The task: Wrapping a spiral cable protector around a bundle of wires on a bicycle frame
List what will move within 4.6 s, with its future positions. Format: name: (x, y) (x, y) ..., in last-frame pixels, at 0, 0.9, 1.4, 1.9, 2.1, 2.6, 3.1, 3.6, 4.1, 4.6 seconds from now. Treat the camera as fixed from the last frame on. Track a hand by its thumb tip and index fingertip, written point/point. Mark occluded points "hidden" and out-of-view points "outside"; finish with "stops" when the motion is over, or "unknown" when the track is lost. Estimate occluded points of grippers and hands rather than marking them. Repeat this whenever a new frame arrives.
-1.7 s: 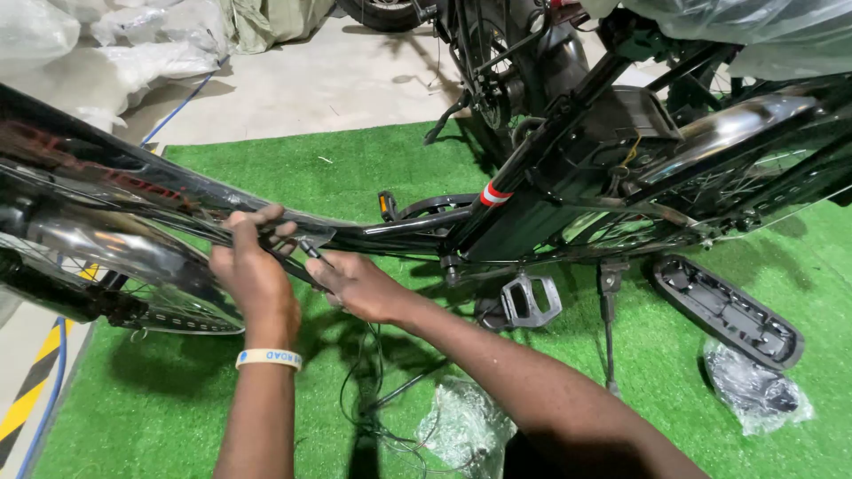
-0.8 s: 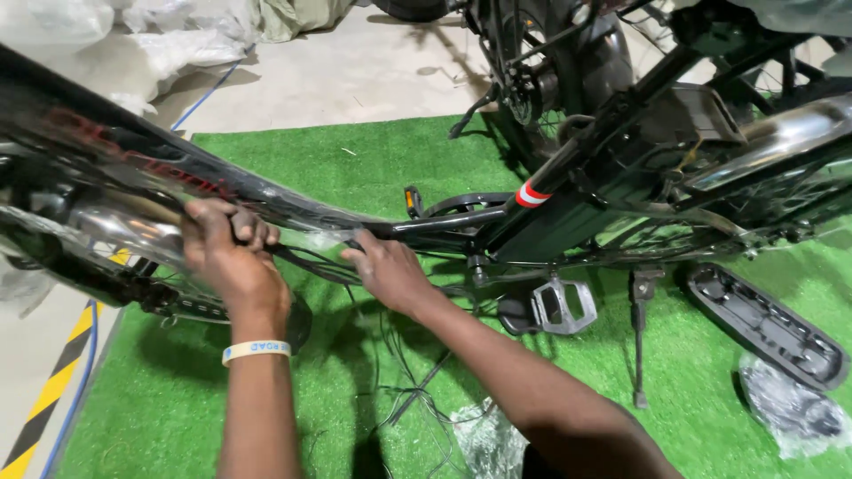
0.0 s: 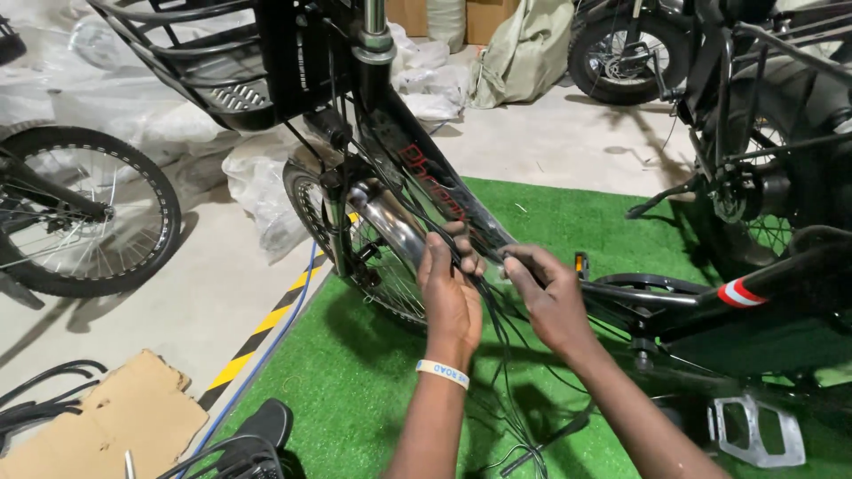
bundle of black wires: (458, 258) (480, 284) (493, 274) (497, 272) (493, 266) (494, 269) (489, 274) stops
black spiral cable protector: (587, 399) (576, 388) (580, 367) (584, 370) (596, 365) (590, 367) (592, 382) (601, 373) (596, 366) (592, 367)
left hand: (430, 236)/(455, 224) (469, 273)/(500, 254) (531, 272)/(523, 252) (530, 273)/(527, 264) (517, 274)/(518, 268) (521, 280)/(523, 280) (538, 285)/(519, 274) (541, 285)/(534, 276) (531, 280)/(527, 271) (543, 294)/(529, 283)
right hand: (507, 264)/(496, 251) (524, 259)/(509, 252) (543, 259)/(534, 253) (545, 262)/(530, 255) (536, 278)/(525, 261) (536, 277)/(527, 272) (543, 279)/(524, 267) (541, 282)/(522, 272) (544, 282)/(526, 271) (533, 282)/(529, 275)

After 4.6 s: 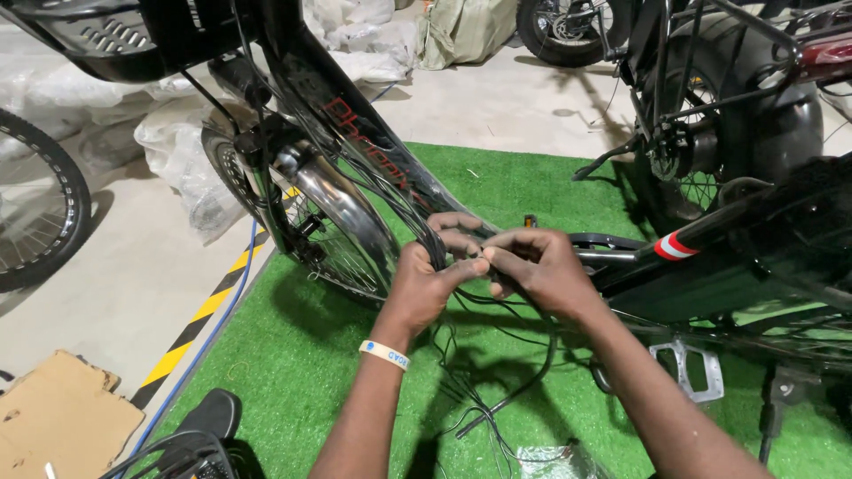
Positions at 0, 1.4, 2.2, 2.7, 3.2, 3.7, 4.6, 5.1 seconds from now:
bundle of black wires: (434, 250) (438, 270) (426, 259) (432, 257) (426, 254) (389, 266) (415, 252) (436, 246)
black spiral cable protector: (552, 341) (564, 365) (535, 387) (528, 391) (534, 377) (514, 386) (532, 377) (531, 352)
left hand: (494, 268)/(480, 257) (395, 253)/(426, 246) (427, 265)/(432, 247) (423, 262)/(437, 253) (421, 260)/(436, 237) (383, 276)/(396, 263) (416, 261)/(414, 249) (417, 247)/(427, 238)
right hand: (488, 255)/(485, 247) (483, 254)/(481, 240) (444, 258)/(442, 249) (453, 259)/(448, 257) (446, 251)/(441, 250) (409, 281)/(406, 275) (433, 261)/(426, 256) (457, 244)/(442, 234)

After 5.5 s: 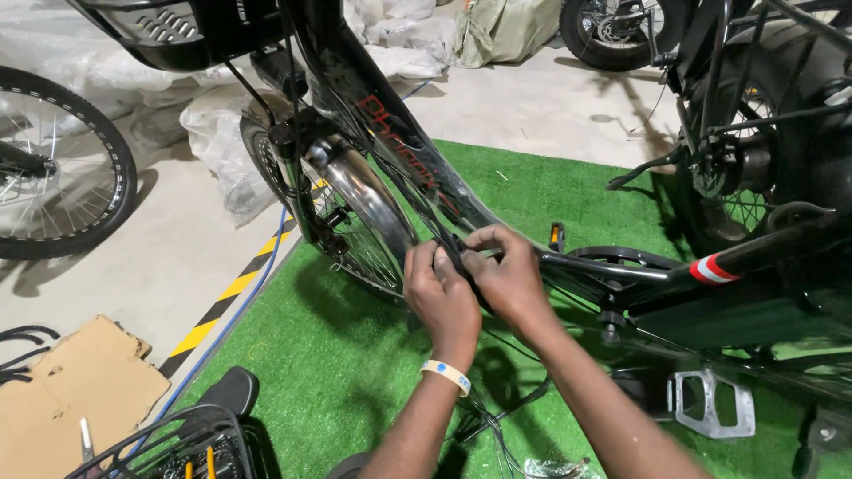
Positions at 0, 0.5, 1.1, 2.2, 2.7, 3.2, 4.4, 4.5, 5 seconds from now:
bundle of black wires: (453, 253) (455, 252) (452, 252) (416, 263) (415, 264) (433, 250) (420, 246) stops
black spiral cable protector: (546, 381) (543, 383) (539, 369) (507, 406) (499, 404) (522, 391) (516, 385) (518, 385) (514, 377)
left hand: (441, 254)/(450, 247) (444, 256)/(450, 250) (438, 259)/(443, 248) (410, 269)/(419, 252) (399, 261)/(417, 258) (413, 242)/(436, 231) (415, 251)/(415, 243) (426, 251)/(423, 247) (421, 249)/(427, 246)
right hand: (465, 259)/(465, 246) (475, 260)/(463, 247) (481, 264)/(470, 257) (442, 270)/(434, 267) (447, 280)/(440, 265) (451, 260)/(454, 248) (440, 253)/(438, 246) (442, 251)/(438, 243) (443, 246)/(447, 241)

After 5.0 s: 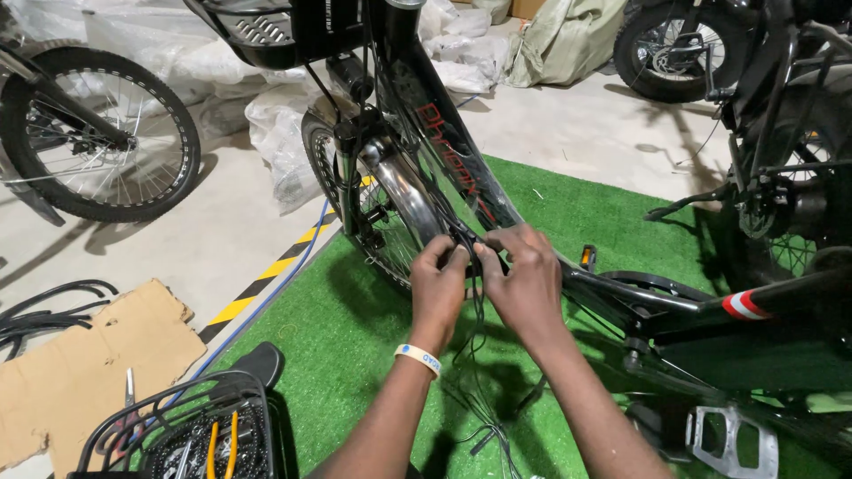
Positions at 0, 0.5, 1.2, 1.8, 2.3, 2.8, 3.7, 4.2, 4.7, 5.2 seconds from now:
bundle of black wires: (467, 246) (457, 247) (451, 249) (449, 249) (457, 235) (451, 233) (471, 235) (461, 248) (471, 252) (483, 257)
black spiral cable protector: (541, 383) (533, 396) (537, 401) (533, 392) (541, 387) (538, 371) (526, 368) (536, 385) (535, 358) (538, 360)
left hand: (461, 248)/(467, 246) (459, 250)/(462, 254) (465, 257)/(470, 256) (456, 269)/(459, 261) (458, 254)/(462, 237) (467, 249)/(462, 231) (468, 255)/(468, 233) (475, 272)/(480, 281) (465, 265)/(472, 263) (474, 266)/(483, 262)
right hand: (483, 248)/(488, 243) (469, 257)/(466, 249) (464, 255)/(463, 250) (460, 250)/(459, 242) (472, 238)/(471, 225) (479, 233)/(448, 224) (486, 228)/(477, 221) (474, 240)/(465, 240) (493, 272)/(489, 258) (498, 274)/(496, 259)

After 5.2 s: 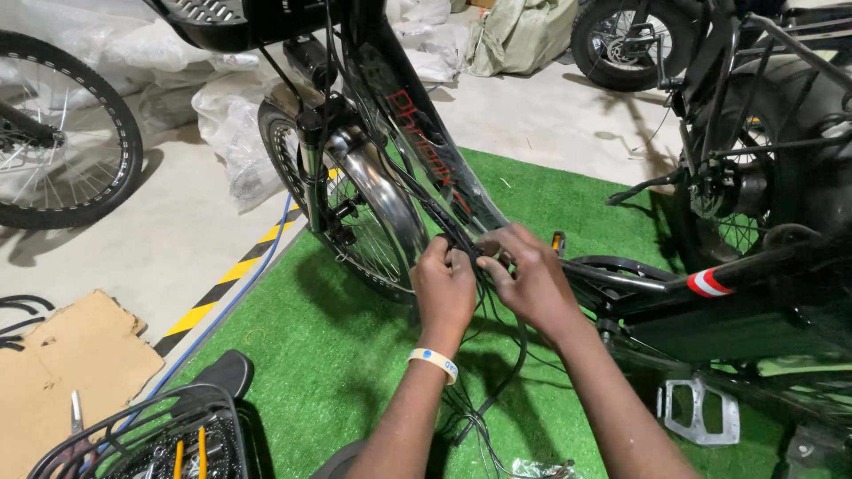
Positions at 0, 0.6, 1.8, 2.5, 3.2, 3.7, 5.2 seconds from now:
bundle of black wires: (465, 247) (469, 245) (458, 247) (445, 239) (453, 230) (460, 226) (455, 231)
black spiral cable protector: (523, 346) (528, 348) (493, 355) (495, 350) (496, 334) (509, 323) (509, 331)
left hand: (456, 256)/(464, 252) (457, 253)/(464, 263) (457, 260)/(471, 259) (442, 249)/(457, 255) (439, 237)/(452, 252) (451, 232)/(463, 252) (443, 241)/(458, 244)
right hand: (480, 263)/(478, 249) (490, 276)/(486, 232) (484, 240)/(473, 244) (458, 250)/(456, 236) (468, 235)/(459, 216) (466, 243)/(464, 213) (463, 249)/(456, 202)

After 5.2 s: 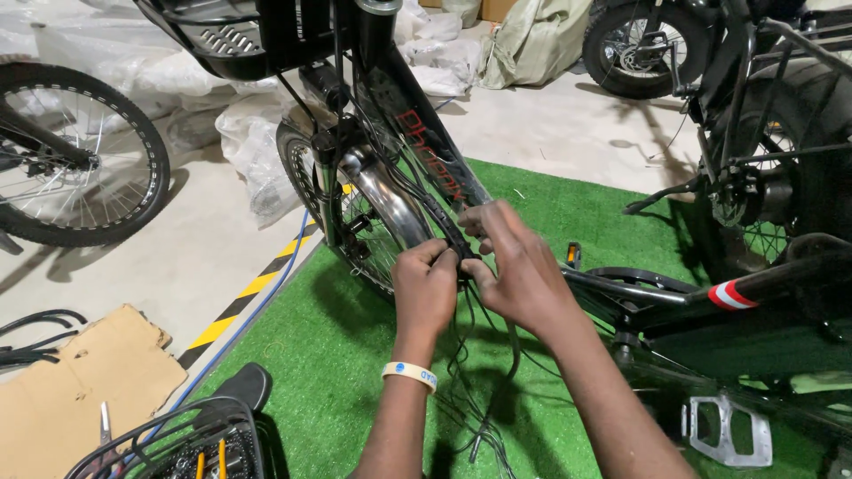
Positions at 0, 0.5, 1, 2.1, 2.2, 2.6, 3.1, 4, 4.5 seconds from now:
bundle of black wires: (459, 247) (463, 246) (462, 243) (466, 249) (465, 251) (461, 259) (456, 256) (440, 243) (428, 252)
black spiral cable protector: (515, 349) (516, 358) (509, 365) (507, 333) (499, 334) (494, 353) (474, 344) (490, 354) (513, 370)
left hand: (448, 258)/(463, 260) (455, 253)/(463, 271) (453, 254)/(463, 268) (448, 251)/(463, 246) (447, 251)/(459, 246) (460, 258)/(458, 261) (443, 259)/(449, 263) (427, 245)/(450, 250) (419, 248)/(442, 238)
right hand: (467, 265)/(459, 220) (471, 257)/(467, 230) (480, 244)/(476, 233) (485, 266)/(478, 270) (484, 267)/(479, 271) (476, 271)/(474, 260) (478, 273)/(471, 266) (461, 251)/(453, 248) (444, 256)/(442, 252)

